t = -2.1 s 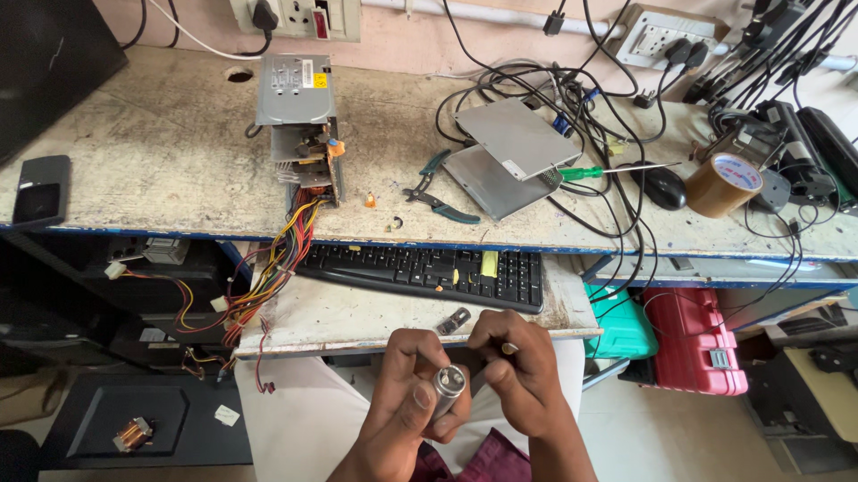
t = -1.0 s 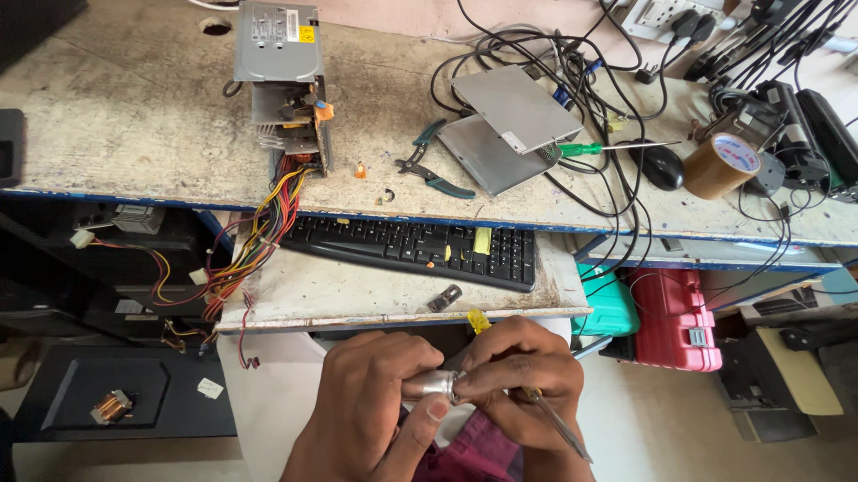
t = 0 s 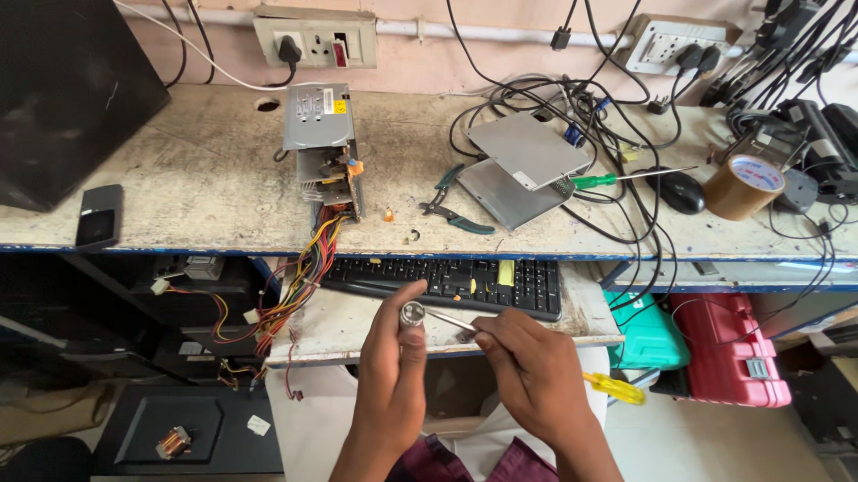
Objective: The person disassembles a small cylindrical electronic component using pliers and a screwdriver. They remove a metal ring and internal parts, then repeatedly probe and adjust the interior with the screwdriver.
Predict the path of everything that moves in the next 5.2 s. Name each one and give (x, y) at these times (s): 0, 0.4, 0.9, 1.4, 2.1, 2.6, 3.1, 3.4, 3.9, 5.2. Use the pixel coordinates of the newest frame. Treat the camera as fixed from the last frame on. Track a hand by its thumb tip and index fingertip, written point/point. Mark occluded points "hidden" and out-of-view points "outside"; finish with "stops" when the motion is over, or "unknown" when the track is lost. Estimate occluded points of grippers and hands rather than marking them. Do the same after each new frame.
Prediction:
small silver cylindrical capacitor: (412, 316) (410, 314) (411, 309) (397, 300) (395, 310) (376, 300) (379, 305) (390, 313) (381, 314) (432, 364)
long yellow-handled screwdriver: (539, 355) (553, 357) (598, 372) (570, 380) (554, 343) (493, 391) (531, 335) (483, 368) (513, 309) (494, 321)
left hand: (414, 331)/(420, 294) (409, 321)/(420, 308) (410, 311)/(413, 296) (397, 302)/(398, 292) (393, 315)/(394, 301) (378, 299)/(378, 307) (380, 305)/(380, 305) (402, 324)/(389, 317) (379, 318)/(390, 309) (437, 377)/(446, 341)
right hand: (484, 339)/(477, 331) (484, 338)/(479, 327) (482, 338)/(479, 331) (463, 336)/(456, 330) (447, 321)/(446, 321) (418, 344)/(414, 331) (433, 323)/(427, 320) (401, 325)/(409, 326) (444, 298)/(438, 287) (431, 323)/(435, 313)

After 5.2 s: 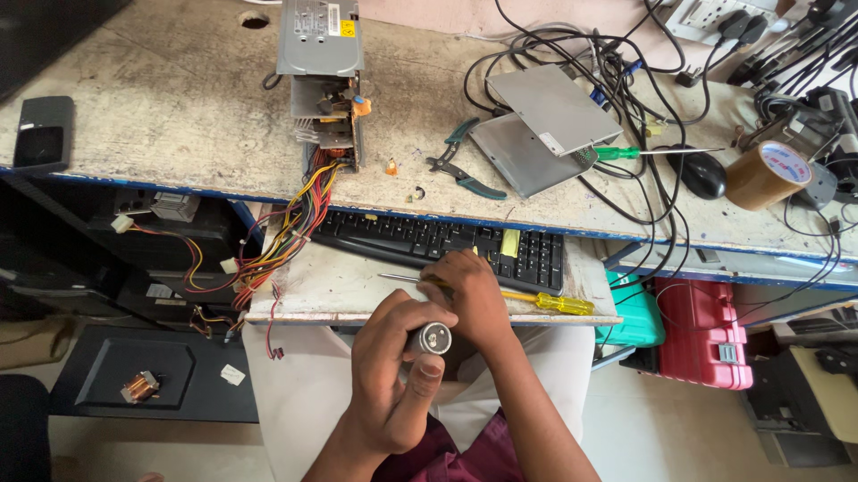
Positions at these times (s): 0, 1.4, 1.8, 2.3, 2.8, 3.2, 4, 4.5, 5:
small silver cylindrical capacitor: (432, 339) (430, 346) (440, 359) (447, 358) (411, 356) (387, 368) (396, 357) (394, 343) (371, 313)
long yellow-handled screwdriver: (488, 292) (489, 291) (489, 290) (489, 291) (544, 298) (575, 354) (552, 332) (571, 340) (484, 462)
left hand: (438, 355)/(447, 315) (409, 355)/(436, 327) (425, 365)/(446, 345) (433, 359)/(449, 346) (385, 349)/(406, 335) (352, 349)/(387, 364) (364, 330)/(391, 354) (368, 313)/(391, 341) (344, 286)/(368, 317)
right hand: (422, 288)/(428, 278) (421, 288)/(427, 280) (422, 288)/(428, 280) (422, 288)/(427, 278) (474, 289)/(473, 276) (467, 380)/(488, 359) (462, 359)/(468, 356) (459, 358)/(465, 355) (420, 354)/(433, 364)

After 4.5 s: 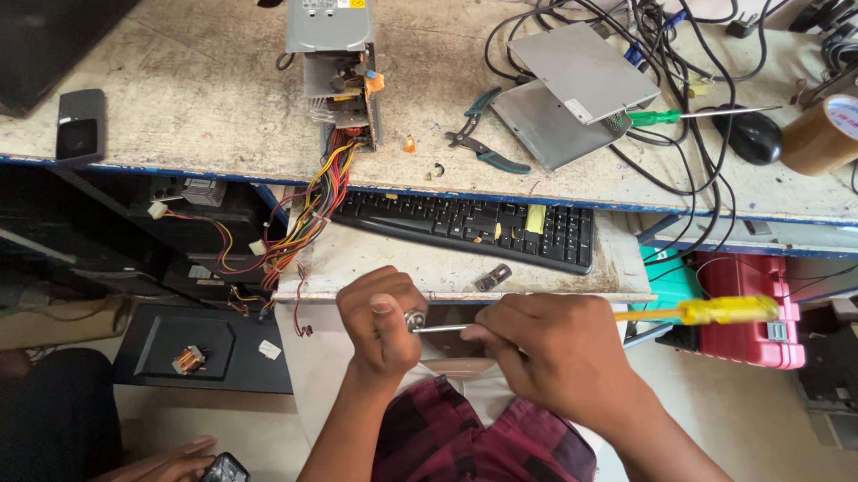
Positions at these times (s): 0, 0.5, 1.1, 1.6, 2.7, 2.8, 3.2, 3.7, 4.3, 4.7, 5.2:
small silver cylindrical capacitor: (414, 321) (394, 292) (382, 279) (403, 272) (410, 259) (411, 261) (405, 265) (410, 262) (408, 263) (399, 266) (402, 272)
long yellow-handled screwdriver: (597, 319) (505, 437) (543, 356) (558, 252) (557, 358) (584, 323) (575, 241) (521, 383) (595, 238) (561, 222) (555, 252)
left hand: (387, 292)/(413, 319) (366, 265)/(391, 295) (350, 259)/(385, 281) (366, 234)/(407, 281) (386, 229)/(415, 257) (387, 229)/(415, 262) (380, 231)/(404, 274) (382, 228)/(412, 266) (385, 229)/(413, 261) (372, 229)/(400, 277) (378, 231)/(404, 283)
right hand: (480, 336)/(486, 334) (442, 332)/(455, 342) (431, 324)/(433, 312) (449, 273)/(458, 272) (441, 290)/(451, 295) (439, 282)/(458, 288) (436, 258)/(458, 260) (450, 299)/(455, 301) (430, 261)/(453, 262) (429, 256)/(450, 255) (447, 273)/(450, 267)

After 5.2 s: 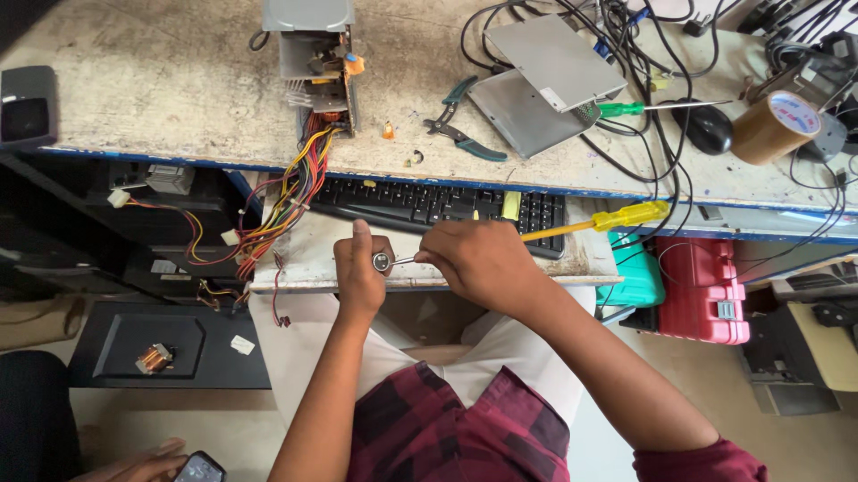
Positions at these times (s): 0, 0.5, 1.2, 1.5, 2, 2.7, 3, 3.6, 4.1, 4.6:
small silver cylindrical capacitor: (381, 261) (389, 260) (398, 266) (397, 266) (401, 268) (400, 261) (388, 258) (401, 274) (386, 259) (380, 256)
long yellow-handled screwdriver: (531, 237) (540, 189) (532, 166) (531, 165) (526, 156) (550, 222) (540, 256) (561, 242) (561, 269) (532, 319)
left hand: (356, 220)/(383, 272) (369, 219)/(388, 274) (387, 222)/(400, 275) (385, 222)/(397, 277) (389, 226)/(407, 268) (387, 219)/(405, 255) (369, 220)/(391, 259) (396, 231)/(404, 267) (372, 219)/(388, 264) (359, 218)/(382, 263)
right hand: (427, 260)/(430, 254) (427, 254)/(429, 249) (429, 264)/(439, 256) (433, 260)/(430, 257) (426, 261)/(434, 254) (431, 265)/(432, 267) (412, 264)/(421, 270) (427, 279)/(437, 278) (423, 288)/(428, 282) (404, 279)/(412, 283)

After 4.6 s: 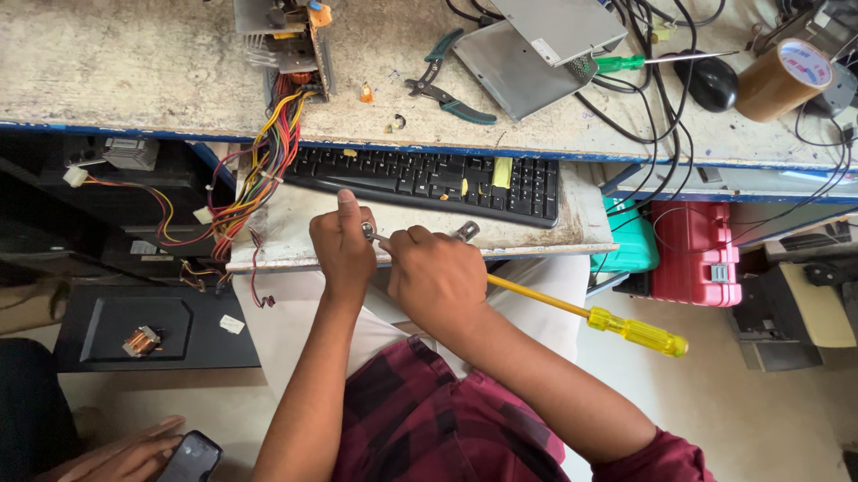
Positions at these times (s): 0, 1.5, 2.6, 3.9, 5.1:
long yellow-handled screwdriver: (526, 291) (489, 288) (513, 296) (488, 285) (502, 207)
left hand: (342, 191)/(370, 237) (326, 192)/(363, 233) (337, 193)/(372, 235) (317, 202)/(371, 235) (321, 182)/(359, 231)
right hand: (392, 254)/(401, 257) (380, 240)/(392, 253) (389, 236)/(406, 247) (379, 241)/(389, 246) (377, 228)/(383, 227)

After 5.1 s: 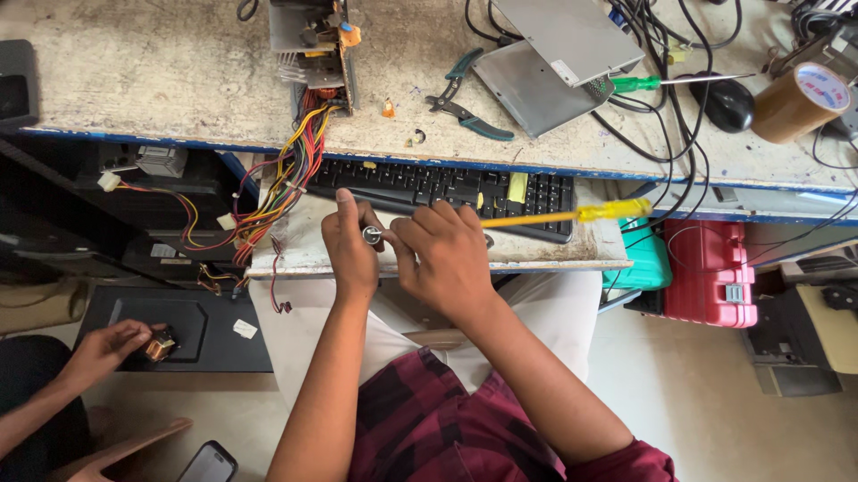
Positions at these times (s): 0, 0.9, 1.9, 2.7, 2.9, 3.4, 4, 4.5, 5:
small silver cylindrical capacitor: (371, 236) (388, 242) (393, 238) (392, 236) (392, 235) (392, 238) stops
long yellow-handled screwdriver: (516, 221) (524, 240) (545, 222) (554, 222) (554, 231) (557, 212) (545, 216) (544, 230) (548, 231)
right hand: (393, 238)/(399, 237) (387, 266)/(417, 238) (402, 255)/(428, 232) (398, 252)/(431, 230) (394, 249)/(430, 233) (404, 248)/(430, 234) (405, 249)/(426, 238) (390, 259)/(426, 240) (391, 259)/(429, 237)

